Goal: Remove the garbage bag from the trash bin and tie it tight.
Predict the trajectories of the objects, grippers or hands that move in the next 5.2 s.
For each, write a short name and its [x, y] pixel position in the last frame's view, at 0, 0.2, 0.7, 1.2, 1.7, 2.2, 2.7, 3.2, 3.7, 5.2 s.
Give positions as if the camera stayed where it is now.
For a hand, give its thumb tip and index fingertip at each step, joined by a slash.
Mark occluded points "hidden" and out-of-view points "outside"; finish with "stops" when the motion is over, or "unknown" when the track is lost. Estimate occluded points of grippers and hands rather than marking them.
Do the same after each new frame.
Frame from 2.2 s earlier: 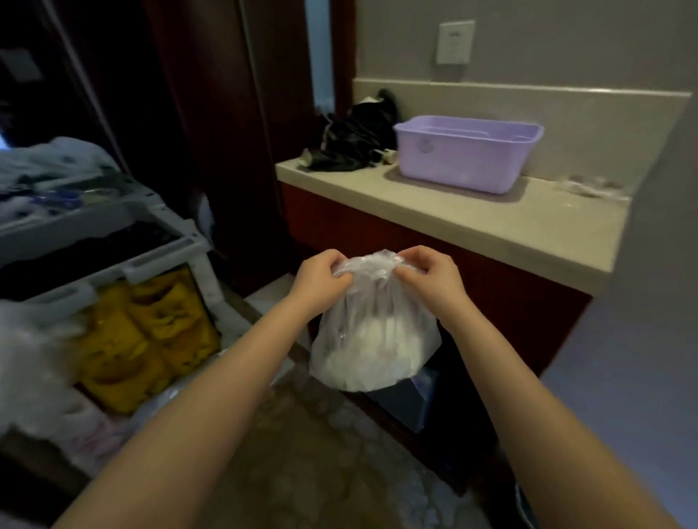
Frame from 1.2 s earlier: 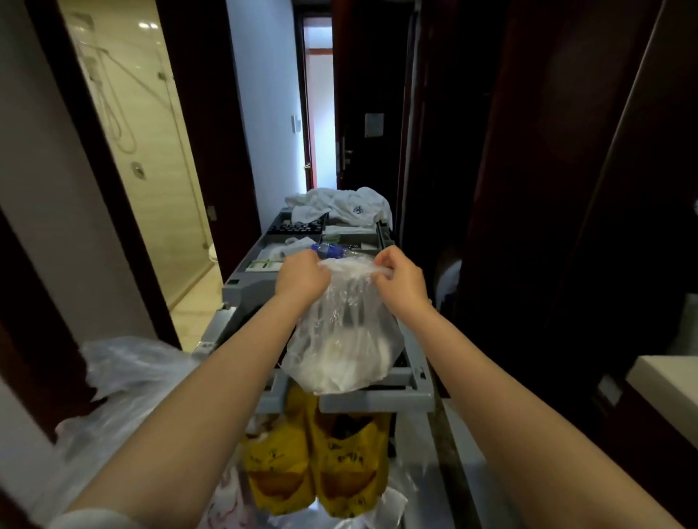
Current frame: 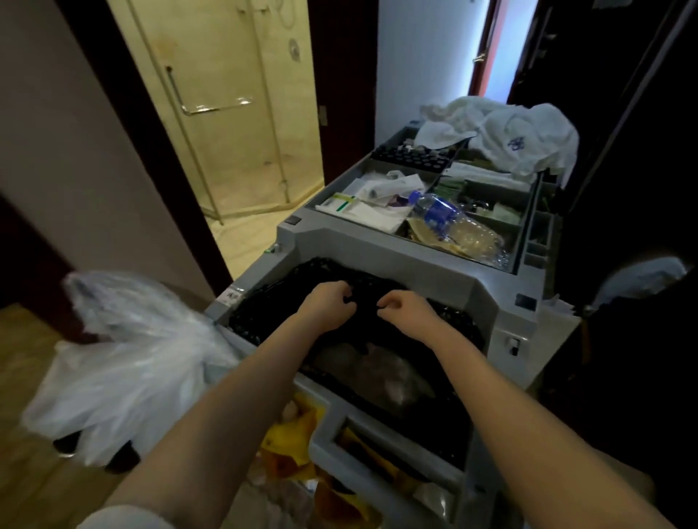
black bin sleeve with metal rim: hidden [100, 436] [100, 436] [100, 436] [100, 436] [100, 436] [100, 436] [100, 436] [92, 436] [21, 434]
left hand: [353, 301]/[347, 291] [291, 267]/[289, 261] outside outside outside outside outside [61, 414]/[68, 405] [75, 426]/[72, 408] [7, 408]/[14, 393]
right hand: [377, 310]/[377, 305] [319, 277]/[315, 273] outside outside outside outside outside [88, 421]/[100, 410] [113, 429]/[128, 412] [57, 413]/[71, 399]

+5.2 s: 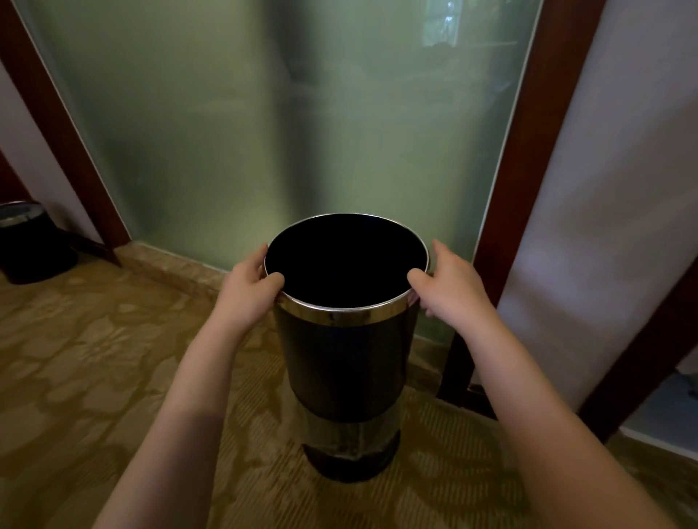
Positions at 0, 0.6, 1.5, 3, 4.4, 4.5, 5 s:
black bin sleeve with metal rim: [347, 319] [278, 255] [218, 353] [230, 358] stops
clear garbage bag with red wrappers: [347, 434] [347, 434] [347, 434] [356, 384] [381, 370] [377, 365] [391, 366]
left hand: [282, 278]/[288, 248] [201, 260]/[181, 202] [176, 376]/[145, 353] [351, 422]/[344, 410] [406, 427]/[394, 405] [420, 421]/[408, 402] [349, 332]/[358, 327]
right hand: [414, 271]/[420, 252] [343, 271]/[362, 232] [262, 325]/[265, 294] [382, 423]/[385, 410] [410, 386]/[409, 394] [413, 364]/[412, 375] [439, 355]/[446, 370]

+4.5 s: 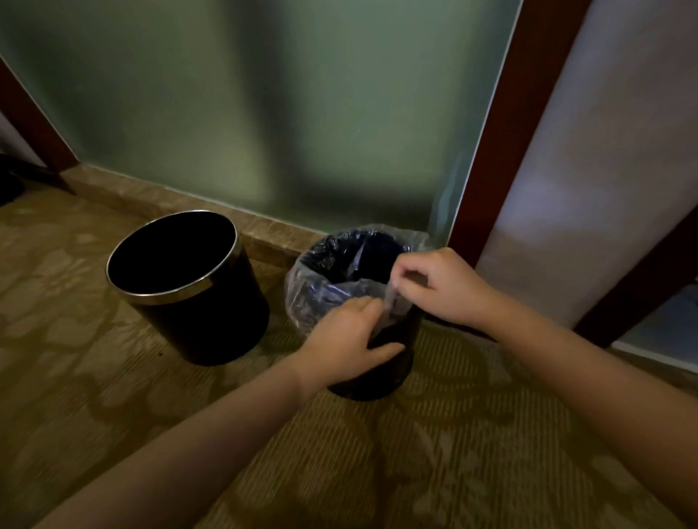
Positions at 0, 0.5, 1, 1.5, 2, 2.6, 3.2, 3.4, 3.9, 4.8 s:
clear garbage bag with red wrappers: [351, 281] [368, 282] [367, 277] [364, 291] [361, 297] [361, 302] [354, 307] [355, 286] [349, 286] [354, 264]
left hand: [401, 341]/[388, 321] [314, 240]/[326, 235] [307, 219]/[290, 212] [314, 261]/[305, 277] [348, 265]/[336, 262] [326, 237]/[325, 237] [338, 240]/[334, 234] [331, 200]/[331, 195] [298, 193]/[296, 196] [302, 237]/[296, 240]
right hand: [395, 278]/[393, 290] [427, 268]/[434, 285] [427, 197]/[412, 203] [398, 250]/[412, 260] [393, 240]/[411, 232] [385, 228]/[398, 231] [369, 233]/[372, 251] [376, 192]/[383, 205] [384, 267]/[398, 256] [317, 348]/[313, 311]

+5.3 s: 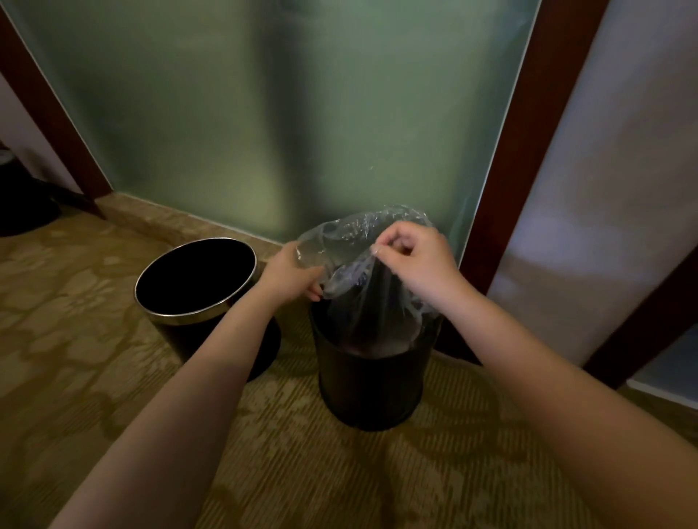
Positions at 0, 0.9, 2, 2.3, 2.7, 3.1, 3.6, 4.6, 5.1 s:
clear garbage bag with red wrappers: [371, 284] [373, 287] [383, 300] [387, 288] [373, 289] [379, 295] [386, 303] [376, 301] [390, 312]
left hand: [321, 271]/[304, 247] [340, 235]/[337, 237] [396, 294]/[377, 231] [392, 264]/[394, 252] [384, 262]/[386, 260] [389, 274]/[378, 251] [409, 265]/[403, 256] [351, 226]/[357, 232] [357, 270]/[360, 281]
right hand: [373, 247]/[376, 254] [368, 251]/[366, 213] [368, 257]/[378, 245] [381, 209]/[384, 199] [390, 292]/[408, 231] [403, 249]/[411, 239] [404, 205]/[402, 185] [379, 266]/[385, 268] [417, 228]/[419, 240]

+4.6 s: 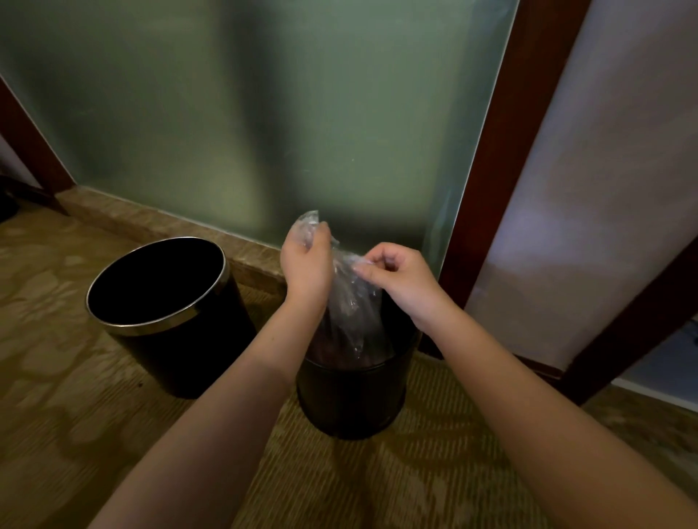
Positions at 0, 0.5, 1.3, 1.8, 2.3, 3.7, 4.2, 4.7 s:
clear garbage bag with red wrappers: [351, 308] [368, 318] [365, 322] [371, 329] [384, 332] [361, 315] [365, 317] [356, 322]
left hand: [323, 225]/[329, 232] [332, 273]/[336, 285] [385, 240]/[339, 236] [393, 261]/[347, 242] [384, 294]/[403, 270] [395, 272]/[384, 284] [373, 261]/[370, 272] [373, 260]/[373, 283]
right hand: [354, 269]/[361, 272] [396, 228]/[397, 240] [366, 261]/[363, 252] [379, 275]/[371, 271] [402, 270]/[397, 271] [397, 284]/[376, 268] [397, 258]/[398, 265] [382, 275]/[369, 269]

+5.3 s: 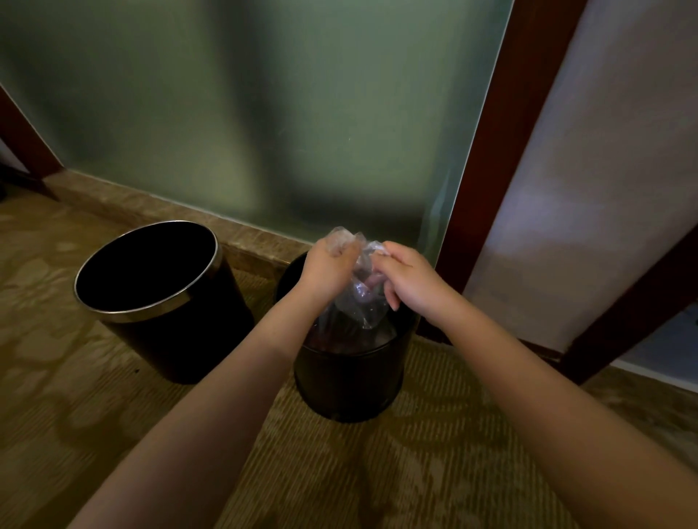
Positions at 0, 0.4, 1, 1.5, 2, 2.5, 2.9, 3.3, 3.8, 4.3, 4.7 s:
clear garbage bag with red wrappers: [356, 305] [358, 304] [355, 302] [357, 307] [362, 304] [370, 304] [360, 303] [350, 311] [352, 315] [351, 311] [352, 297]
left hand: [359, 235]/[357, 258] [365, 226]/[367, 247] [375, 259]/[371, 248] [346, 249]/[352, 242] [349, 247]/[352, 238] [368, 255]/[365, 243] [338, 253]/[324, 274] [295, 273]/[285, 293] [342, 274]/[336, 263] [319, 270]/[321, 265] [320, 230]/[328, 227]
right hand: [373, 254]/[371, 272] [373, 255]/[378, 273] [382, 272]/[373, 234] [374, 276]/[377, 274] [381, 243]/[380, 251] [388, 243]/[380, 248] [411, 245]/[408, 251] [440, 278]/[439, 283] [381, 280]/[377, 262] [391, 273]/[403, 284] [399, 232]/[394, 255]

